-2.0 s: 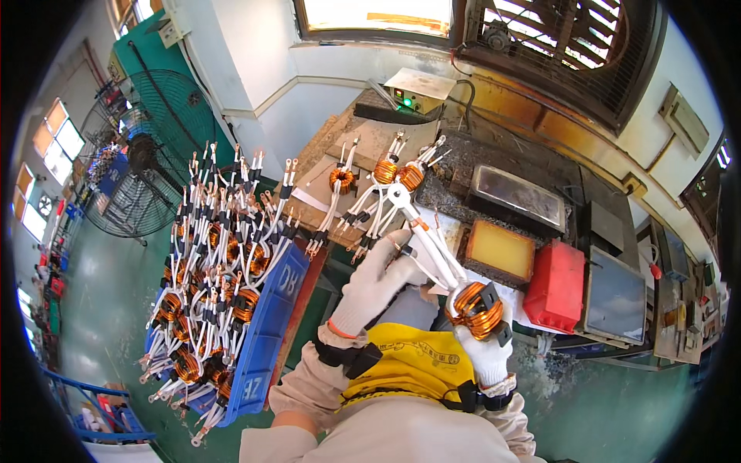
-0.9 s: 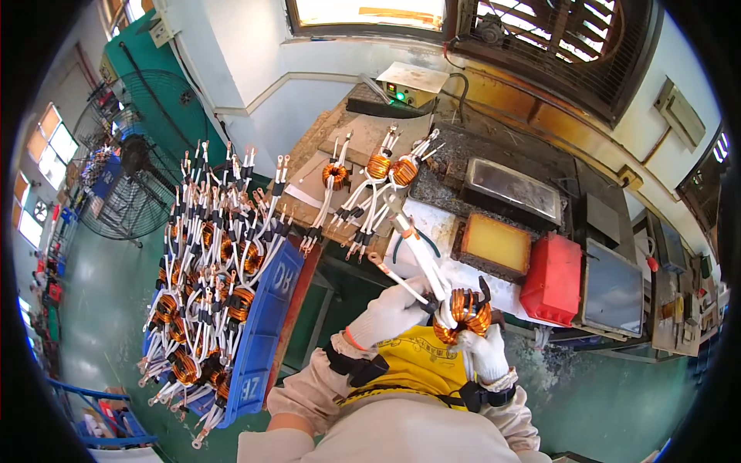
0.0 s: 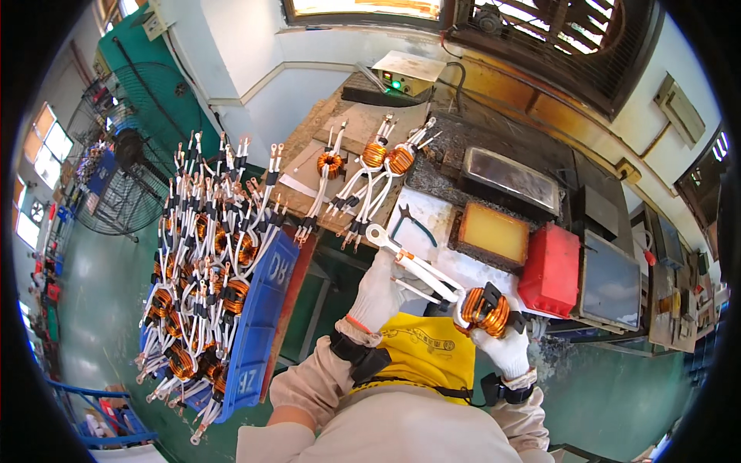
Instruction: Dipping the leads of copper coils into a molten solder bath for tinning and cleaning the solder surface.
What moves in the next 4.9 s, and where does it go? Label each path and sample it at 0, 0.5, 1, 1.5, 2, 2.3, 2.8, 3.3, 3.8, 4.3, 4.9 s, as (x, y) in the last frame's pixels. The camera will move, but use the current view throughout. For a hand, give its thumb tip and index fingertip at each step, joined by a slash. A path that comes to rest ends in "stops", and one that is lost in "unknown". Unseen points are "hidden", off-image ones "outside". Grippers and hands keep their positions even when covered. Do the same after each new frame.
copper coil with white leads: (483, 311) (550, 279) (562, 268) stops
left hand: (382, 243)/(410, 250) (402, 277)/(415, 277) (528, 296)/(533, 276) (539, 266)/(545, 246) (532, 262)/(537, 245) (532, 260)/(534, 249) (529, 256)/(532, 248) (527, 257)/(532, 246) (528, 259)/(530, 246) (527, 259)/(530, 246) (522, 272)/(536, 254)
right hand: (473, 334)/(491, 298) (542, 295)/(556, 274) (556, 280)/(567, 264) (554, 277)/(567, 261) (554, 273)/(566, 258) (553, 272)/(565, 256) (553, 272)/(564, 255) (554, 271)/(564, 254) (553, 271)/(564, 254) (552, 272)/(563, 254) (552, 274)/(565, 260)

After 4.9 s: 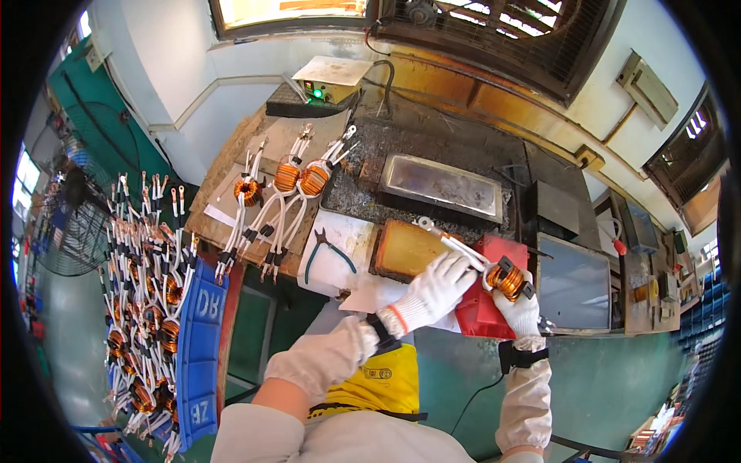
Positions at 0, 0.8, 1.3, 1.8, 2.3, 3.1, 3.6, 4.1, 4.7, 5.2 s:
copper coil with white leads: (505, 279) (505, 264) (501, 251) (494, 248) (495, 241) stops
left hand: (458, 293)/(472, 272) (205, 289)/(195, 274) (202, 280)/(185, 263) stops
right hand: (496, 291)/(512, 273) (491, 284)/(521, 263) (507, 272)/(516, 248) (502, 261)/(504, 243) (506, 252)/(507, 236) (498, 256)/(501, 232) (499, 255)/(508, 230) (495, 257)/(499, 234) (497, 252)/(494, 234) (497, 258)/(505, 232)

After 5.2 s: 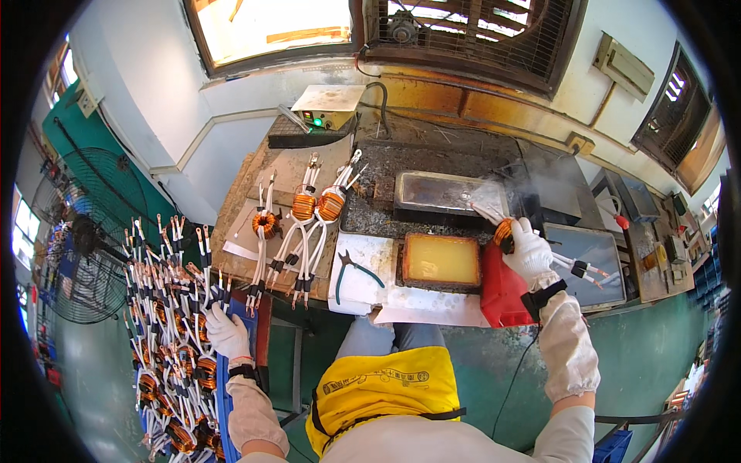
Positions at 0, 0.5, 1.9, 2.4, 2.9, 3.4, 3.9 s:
copper coil with white leads: (506, 233) (508, 229) (521, 226) (525, 228) (529, 233) (527, 240) (530, 248)
right hand: (510, 252)/(514, 227) (511, 247)/(519, 222) (515, 242)/(525, 228) (517, 239)/(515, 232) (517, 242)/(524, 233) (516, 251)/(530, 237) (519, 257)/(531, 247)

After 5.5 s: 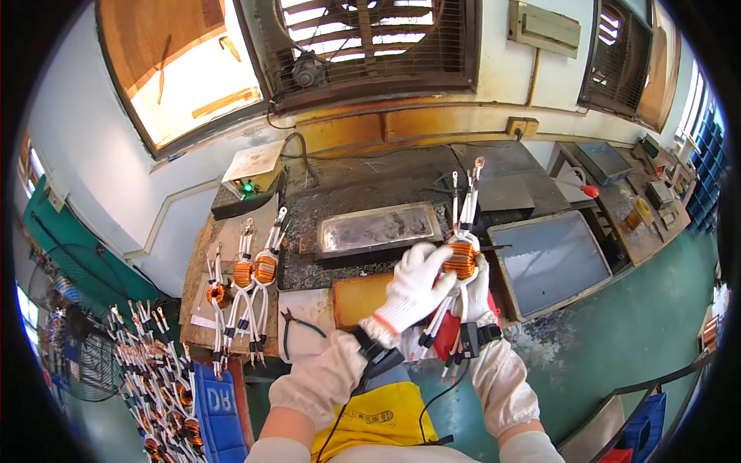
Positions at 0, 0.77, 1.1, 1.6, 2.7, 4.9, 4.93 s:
copper coil with white leads: (460, 259) (458, 257) (461, 249) (449, 245) (214, 279) (218, 294) (218, 294)
left hand: (447, 276)/(445, 252) (456, 219)/(452, 201) (469, 256)/(441, 234) (463, 250)/(432, 238) (226, 279)/(203, 275) (220, 406)/(198, 401) (220, 404)/(198, 400)
right hand: (482, 250)/(449, 248) (476, 252)/(449, 256) (479, 250)/(449, 244) (476, 253)/(444, 245) (466, 256)/(441, 254) (458, 286)/(455, 280) (456, 290)/(454, 284)

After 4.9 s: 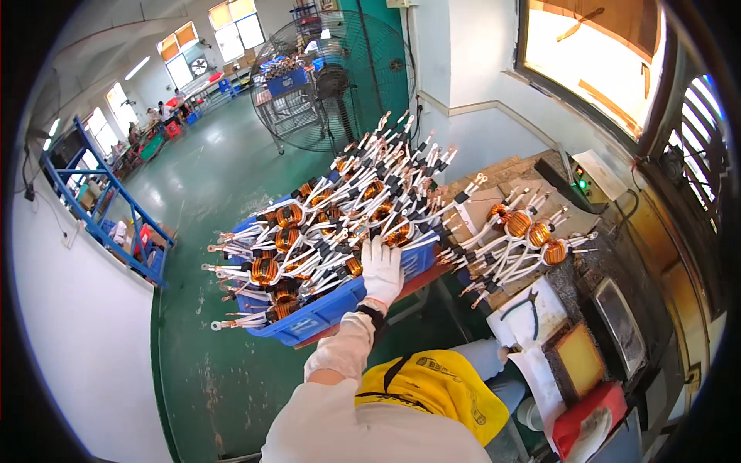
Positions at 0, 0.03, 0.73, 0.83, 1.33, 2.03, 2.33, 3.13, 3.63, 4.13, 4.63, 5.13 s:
copper coil with white leads: (264, 271) (264, 271) (264, 271) (264, 271) (256, 261) (257, 237) (355, 233) (529, 398) (544, 397) (525, 402) stops
left hand: (398, 270)/(393, 248) (400, 270)/(394, 248) (377, 277)/(377, 273) (350, 271)/(348, 267) (263, 260)/(239, 256) (258, 226)/(239, 228) (367, 227)/(335, 215) (535, 406)/(552, 404) (524, 367)/(533, 355) (508, 375)/(522, 369) (507, 397)/(526, 382) (526, 352)/(526, 351)
right hand: (601, 410)/(602, 404) (598, 410)/(599, 406) (600, 420)/(606, 415) (599, 422)/(604, 416) (596, 427)/(600, 420) (601, 408)/(604, 398) (549, 381)/(560, 368) (500, 389)/(537, 378) (508, 403)/(549, 393) (501, 414)/(533, 394) (497, 417)/(525, 398) (497, 417)/(526, 402)

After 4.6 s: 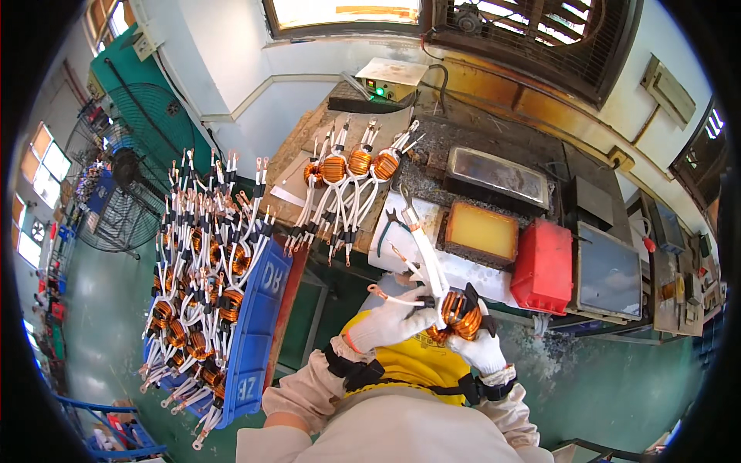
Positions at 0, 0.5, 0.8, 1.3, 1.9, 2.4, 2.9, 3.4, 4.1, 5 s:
copper coil with white leads: (456, 316) (458, 317) (458, 327) (479, 316) (487, 316) (556, 267) (565, 260) hidden hidden hidden
left hand: (433, 319)/(442, 293) (413, 273)/(416, 271) (398, 261)/(418, 276) (412, 264)/(413, 251) (403, 256)/(415, 260) (420, 298)/(417, 288) (405, 315)/(394, 298) (427, 371)/(405, 357) (270, 334)/(247, 314) (256, 322)/(248, 311)
right hand: (444, 339)/(457, 304) (445, 339)/(460, 307) (448, 343)/(465, 309) (474, 335)/(489, 305) (476, 337)/(492, 306) (548, 278)/(561, 262) (556, 265)/(564, 251) (521, 266)/(530, 250) (441, 273)/(448, 252) (416, 270)/(422, 248)

